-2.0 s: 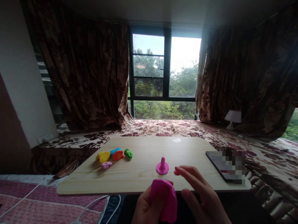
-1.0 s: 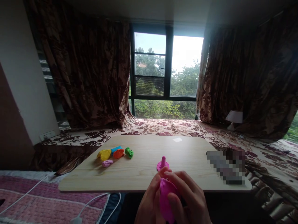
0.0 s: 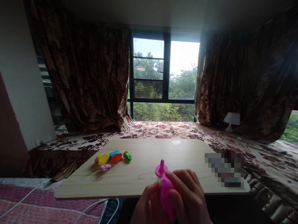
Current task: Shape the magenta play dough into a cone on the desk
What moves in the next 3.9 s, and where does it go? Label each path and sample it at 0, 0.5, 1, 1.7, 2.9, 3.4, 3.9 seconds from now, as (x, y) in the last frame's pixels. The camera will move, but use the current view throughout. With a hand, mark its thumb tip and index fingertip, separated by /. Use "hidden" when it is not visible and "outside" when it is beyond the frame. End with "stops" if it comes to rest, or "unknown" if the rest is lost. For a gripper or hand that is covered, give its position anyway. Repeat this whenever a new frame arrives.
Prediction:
magenta play dough dome: (167, 196) (164, 196) (160, 199) (158, 202) (174, 197) (178, 200) (178, 203)
left hand: (163, 180)/(171, 172) (168, 190)/(175, 189) (164, 182)/(173, 177) (158, 180)/(171, 178) (169, 186)/(175, 182) (169, 186)/(179, 186) unknown
right hand: (171, 191)/(165, 174) (176, 219)/(171, 173) (162, 208)/(160, 176) (158, 200)/(158, 191) (182, 185)/(179, 197) (183, 184)/(181, 198) (182, 189)/(180, 202)

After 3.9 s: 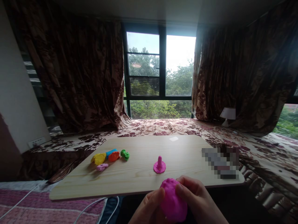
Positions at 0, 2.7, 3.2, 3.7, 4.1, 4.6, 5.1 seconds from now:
magenta play dough dome: (173, 200) (175, 185) (182, 192) (181, 191) (173, 185) (161, 149) (159, 158)
right hand: (177, 186)/(175, 198) (185, 168)/(174, 161) (185, 178)/(174, 160) (182, 179)/(173, 161) (185, 171)/(176, 163) (168, 150)/(165, 142) (163, 155)/(161, 152)

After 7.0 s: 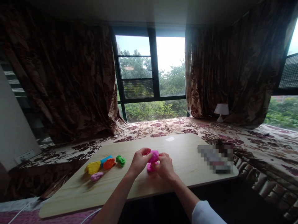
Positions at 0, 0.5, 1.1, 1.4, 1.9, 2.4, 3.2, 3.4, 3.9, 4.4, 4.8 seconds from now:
magenta play dough dome: (154, 156) (153, 158) (153, 160) (154, 160) (154, 160) (149, 163) (150, 197) (149, 200) (151, 205) (151, 209) (151, 206)
left hand: (152, 152)/(152, 149) (153, 153)/(153, 150) (150, 153)/(149, 149) (152, 154)/(151, 151) (154, 154)/(154, 151) (143, 161)/(150, 158) (153, 181)/(156, 174) (155, 184)/(157, 175) unknown
right hand: (154, 163)/(154, 162) (156, 167)/(156, 165) (166, 163)/(164, 160) (166, 163)/(163, 162) (161, 172)/(154, 170) (161, 161)/(158, 152) (156, 186)/(146, 165) (156, 192)/(144, 172) (163, 187)/(145, 181) (162, 189)/(139, 193) (160, 185)/(142, 185)

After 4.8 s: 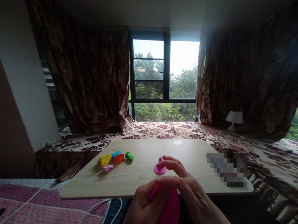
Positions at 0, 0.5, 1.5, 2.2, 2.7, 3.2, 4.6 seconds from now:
magenta play dough dome: (167, 203) (160, 186) (140, 172) stops
green play dough lump: (129, 156) (129, 156) (129, 156) (134, 159) (130, 182) (133, 172) (127, 163)
left hand: (173, 186)/(176, 201) (156, 184)/(155, 169) (118, 157)/(118, 152) (135, 160)/(136, 158) (133, 175)/(137, 176) (132, 173)/(136, 170) (144, 178)/(147, 176)
right hand: (177, 184)/(160, 181) (163, 179)/(161, 183) (148, 186)/(143, 184) (150, 175)/(145, 167) (135, 177)/(132, 175) (134, 168)/(131, 171) (146, 182)/(141, 176)

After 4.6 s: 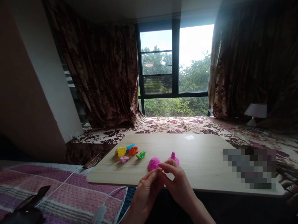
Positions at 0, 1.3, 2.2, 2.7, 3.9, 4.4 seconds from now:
magenta play dough stem with round base: (173, 158) (173, 158) (173, 158) (172, 161) (178, 149) (178, 149)
left hand: (159, 171)/(161, 169) (153, 166)/(165, 159) (160, 170)/(166, 163) (156, 176)/(156, 170) (152, 164)/(160, 153) (149, 160)/(163, 151)
right hand: (162, 174)/(157, 169) (162, 192)/(154, 176) (158, 188)/(152, 170) (173, 159)/(171, 160) (148, 178)/(150, 156) (155, 173)/(154, 156)

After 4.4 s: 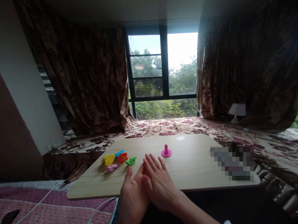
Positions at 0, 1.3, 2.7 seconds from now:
left hand: (135, 166)/(150, 155) (154, 177)/(160, 173) (165, 197)/(169, 178)
right hand: (141, 178)/(141, 160) (184, 169)/(177, 165) (182, 190)/(178, 173)

